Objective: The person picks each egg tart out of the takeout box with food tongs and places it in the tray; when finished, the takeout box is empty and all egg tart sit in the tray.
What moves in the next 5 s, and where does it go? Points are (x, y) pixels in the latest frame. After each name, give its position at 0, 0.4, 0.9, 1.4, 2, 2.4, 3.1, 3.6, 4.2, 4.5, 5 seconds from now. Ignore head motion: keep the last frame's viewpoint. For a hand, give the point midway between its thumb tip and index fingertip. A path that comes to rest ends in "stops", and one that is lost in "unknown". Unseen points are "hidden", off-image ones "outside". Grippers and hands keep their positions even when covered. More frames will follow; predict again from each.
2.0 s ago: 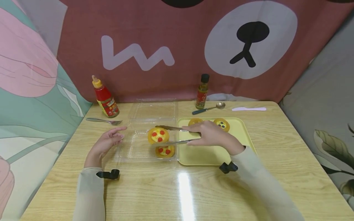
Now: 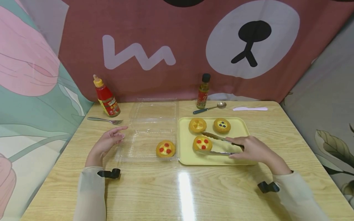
metal food tongs with black handle: (225, 146) (227, 147) (221, 143) (203, 138) (189, 139) (186, 140) (183, 141) (181, 142) (183, 142) (183, 141) (190, 137)
egg tart with three red berries: (166, 149) (166, 149) (166, 149) (166, 149) (166, 149) (166, 149) (166, 147) (166, 148) (164, 148) (164, 146) (167, 139)
right hand: (229, 149) (232, 149) (227, 145) (206, 140) (191, 140) (187, 141) (183, 142) (182, 143) (182, 144) (183, 143) (190, 139)

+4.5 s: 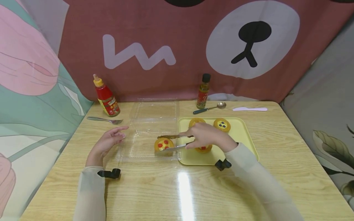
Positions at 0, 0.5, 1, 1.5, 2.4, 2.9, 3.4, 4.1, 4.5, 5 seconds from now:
metal food tongs with black handle: (183, 141) (190, 137) (215, 133) (245, 139) (250, 147) (256, 146) (268, 134) (269, 135) (267, 137) (266, 138)
egg tart with three red berries: (164, 146) (167, 139) (193, 132) (222, 137) (229, 145) stops
right hand: (183, 143) (191, 139) (219, 136) (248, 142) (254, 150) (262, 148) (274, 136) (270, 129) (268, 134) (267, 134)

